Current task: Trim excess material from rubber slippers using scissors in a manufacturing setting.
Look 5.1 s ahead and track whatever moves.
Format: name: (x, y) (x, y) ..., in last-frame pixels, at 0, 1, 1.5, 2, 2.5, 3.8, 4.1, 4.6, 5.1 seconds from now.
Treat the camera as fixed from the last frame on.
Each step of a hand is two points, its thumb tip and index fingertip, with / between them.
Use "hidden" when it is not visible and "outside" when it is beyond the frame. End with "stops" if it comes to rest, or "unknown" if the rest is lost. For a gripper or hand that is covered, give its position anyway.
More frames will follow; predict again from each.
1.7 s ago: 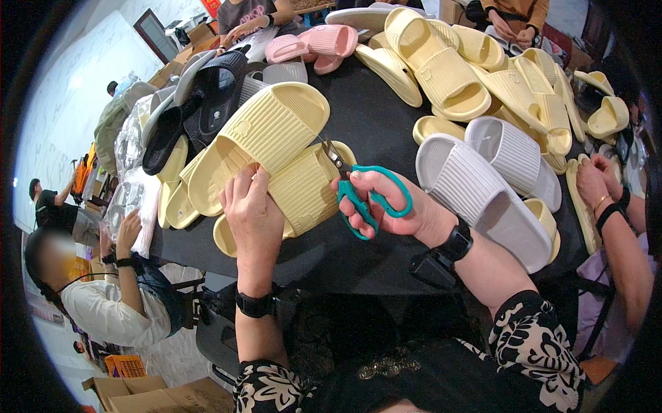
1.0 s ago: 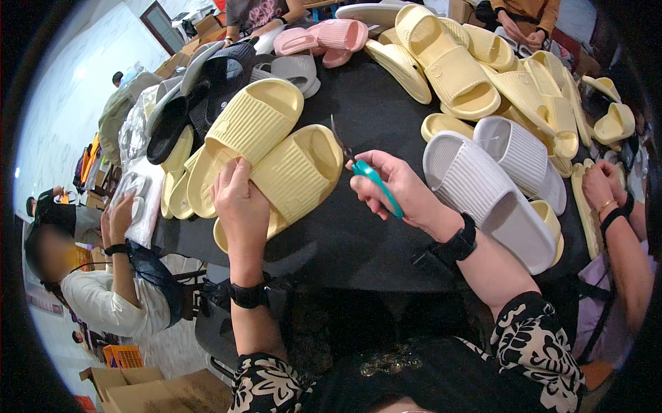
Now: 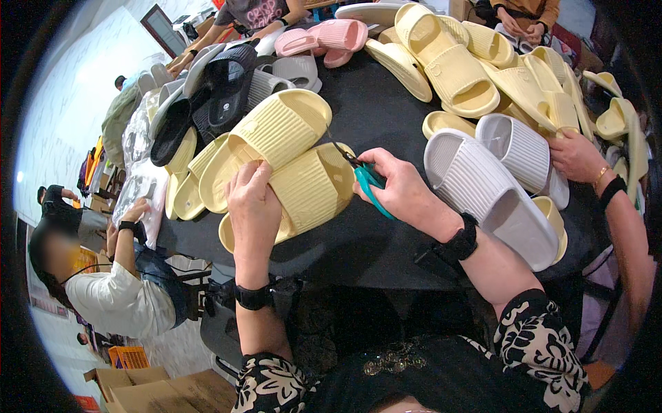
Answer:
teal-handled scissors: (364, 177) (400, 143) (408, 141) (407, 145) (407, 139) (400, 140) stops
yellow ribbed slipper: (266, 142) (298, 151) (331, 155) (334, 153) (334, 145) (327, 149) (324, 160) (309, 151) (312, 172)
yellow ribbed slipper: (293, 196) (312, 217) (329, 224) (329, 224) (329, 224) (329, 224) (329, 237) (254, 242) (239, 230)
left hand: (266, 180)/(271, 164) (295, 190)/(302, 180) (294, 183)/(300, 165) (260, 173)/(261, 154) (253, 317)/(261, 309) (321, 242)/(313, 229) (325, 254)/(324, 258) (250, 263)/(230, 245) (230, 225)/(226, 187)
right hand: (357, 185)/(362, 164) (382, 142)/(394, 128) (393, 138)/(398, 128) (392, 142)/(398, 130) (393, 135)/(399, 125) (386, 138)/(390, 126) (383, 144)/(388, 130) (388, 140)/(388, 127) (380, 144)/(388, 124)

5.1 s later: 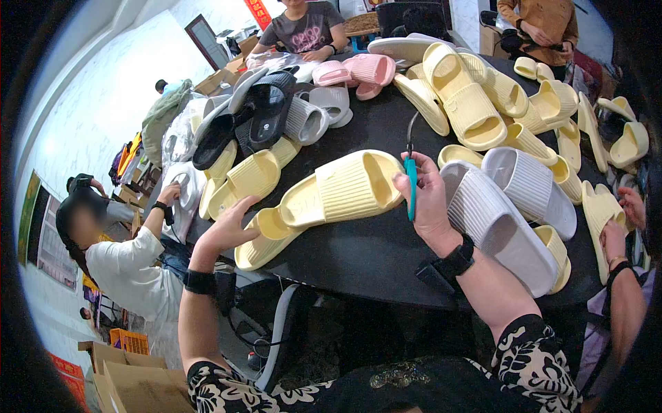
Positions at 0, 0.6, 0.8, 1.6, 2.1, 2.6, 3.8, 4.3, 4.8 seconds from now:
teal-handled scissors: (411, 171) (390, 186) (389, 187) (401, 179) (399, 175) (395, 184) (389, 195) (405, 179) (398, 182)
yellow ribbed slipper: (335, 192) (324, 219) (325, 223) (333, 199) (325, 176) (449, 41) (514, 107) stops
yellow ribbed slipper: (265, 237) (267, 251) (267, 253) (261, 221) (264, 207) (393, 78) (503, 133) stops
pair of light grey slippers: hidden hidden (258, 117) (258, 117) (258, 117) (258, 117) (259, 112) (302, 171) (338, 192)
left hand: (257, 231)/(258, 198) (235, 247)/(243, 248) (232, 237)/(241, 236) (221, 220)/(233, 213) (220, 212)/(233, 203) (348, 94)/(357, 86) (261, 110)/(252, 95) (283, 107)/(283, 111) (312, 128)/(315, 131)
right hand: (395, 172)/(404, 155) (378, 195)/(378, 179) (379, 196)/(376, 181) (388, 183)/(389, 171) (390, 171)/(385, 171) (384, 177)/(381, 179) (375, 192)/(377, 193) (394, 175)/(395, 169) (388, 179)/(389, 171)

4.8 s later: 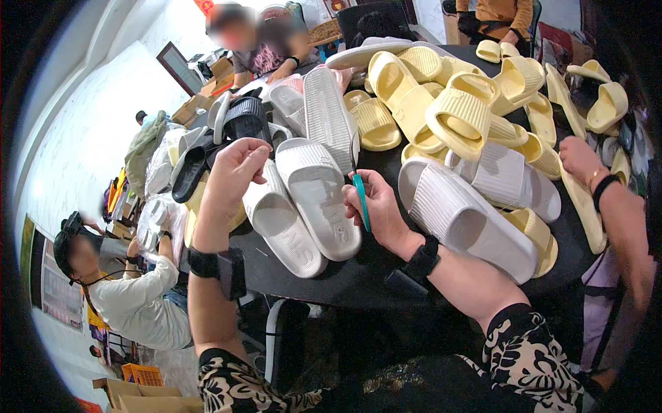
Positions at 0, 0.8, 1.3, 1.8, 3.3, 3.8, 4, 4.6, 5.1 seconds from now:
teal-handled scissors: (359, 188) (358, 192) (356, 194) (355, 193) (352, 204) (355, 199) stops
left hand: (267, 150)/(272, 152) (278, 217)/(276, 211) (310, 212)/(297, 207) (313, 211)/(297, 207) (234, 234)/(217, 211) (298, 215)/(285, 200) (308, 212)/(300, 204) (323, 221)/(310, 211) (323, 227)/(309, 220)
right hand: (347, 187)/(350, 178) (345, 191)/(348, 183) (342, 196)/(346, 185) (342, 196)/(346, 185) (340, 207)/(339, 192) (345, 204)/(345, 191) stops

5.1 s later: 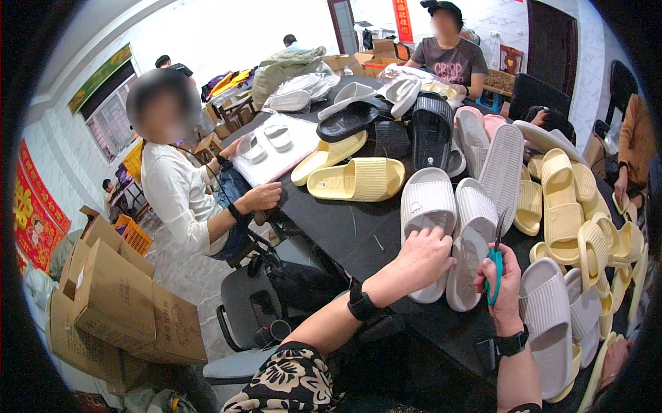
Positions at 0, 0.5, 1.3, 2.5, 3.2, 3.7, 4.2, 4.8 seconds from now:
teal-handled scissors: (494, 261) (493, 259) (479, 265) (478, 267) (484, 263) (489, 260) (492, 260) (492, 265)
left hand: (451, 262)/(443, 247) (450, 264)/(443, 248) (437, 231)/(439, 227) (447, 239)/(453, 223) (433, 278)/(406, 188) unknown
right hand: (487, 258)/(489, 247) (487, 257)/(489, 246) (474, 267)/(473, 250) (475, 271)/(462, 258) (482, 258)/(472, 248) (492, 254)/(480, 245) (496, 253)/(483, 245) (497, 260)/(485, 250)

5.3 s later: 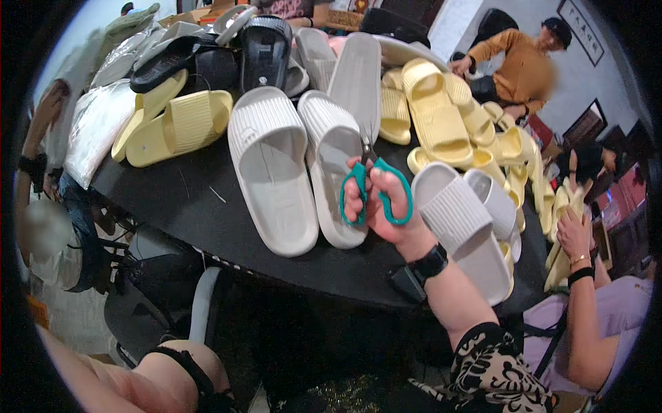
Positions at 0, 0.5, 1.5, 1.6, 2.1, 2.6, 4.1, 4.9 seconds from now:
left hand: (115, 293)/(80, 222) (275, 155)/(271, 146) unknown
right hand: (375, 169)/(352, 164) (371, 179)/(346, 174) (362, 178)/(342, 172) (364, 178)/(343, 173) (369, 176)/(344, 171) (371, 177)/(346, 172) (364, 178)/(343, 170) (366, 182)/(350, 170)

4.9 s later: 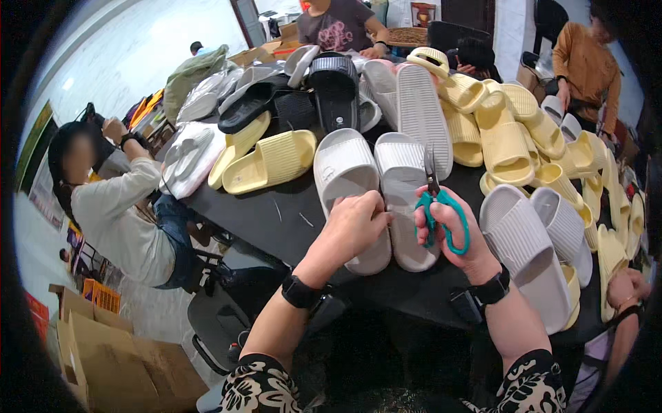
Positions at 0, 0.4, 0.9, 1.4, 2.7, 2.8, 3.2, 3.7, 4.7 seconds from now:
teal-handled scissors: (437, 206) (438, 203) (453, 192) (451, 192) (443, 196) (444, 193) (450, 192) (448, 193) (444, 208)
pair of light grey slippers: (378, 201) (378, 201) (381, 205) (365, 185) (363, 184) (360, 180) (367, 186) (372, 194) (457, 173)
left hand: (384, 215)/(376, 211) (377, 201)/(360, 191) (376, 194)/(361, 191) (355, 177)/(345, 180) (335, 193)/(337, 186) (332, 190)/(333, 184) (334, 191)/(333, 186) (342, 197)/(339, 194) (429, 174)/(425, 166)
right hand: (433, 205)/(421, 195) (434, 203)/(422, 193) (444, 188)/(440, 180) (441, 190)/(439, 176) (433, 195)/(439, 179) (434, 193)/(442, 178) (440, 189)/(442, 175) (440, 191)/(440, 174) (434, 214)/(433, 183)

